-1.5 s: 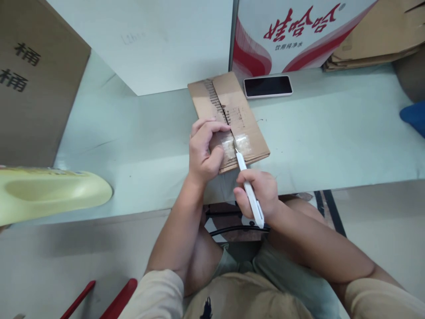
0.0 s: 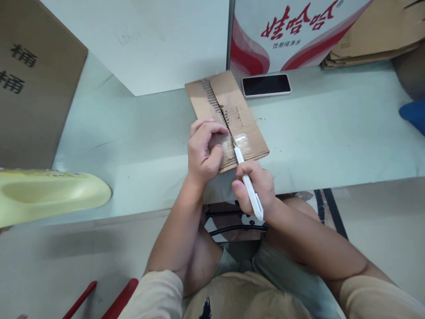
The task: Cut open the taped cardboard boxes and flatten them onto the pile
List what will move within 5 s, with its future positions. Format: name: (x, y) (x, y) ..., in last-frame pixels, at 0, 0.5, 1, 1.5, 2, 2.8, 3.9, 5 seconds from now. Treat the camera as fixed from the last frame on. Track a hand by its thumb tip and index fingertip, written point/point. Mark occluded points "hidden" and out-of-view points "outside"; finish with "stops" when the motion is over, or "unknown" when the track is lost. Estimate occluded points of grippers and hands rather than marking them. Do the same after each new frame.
white utility knife: (248, 182) (248, 184) (249, 186) (251, 187) (252, 188) (252, 190) (253, 195) (252, 197)
right hand: (232, 181)/(236, 180) (235, 180)/(237, 182) (238, 181)/(238, 185) (240, 184)/(240, 188) (241, 185)/(241, 189) (242, 185)/(241, 191) (242, 191)/(243, 197) (246, 190)/(242, 198)

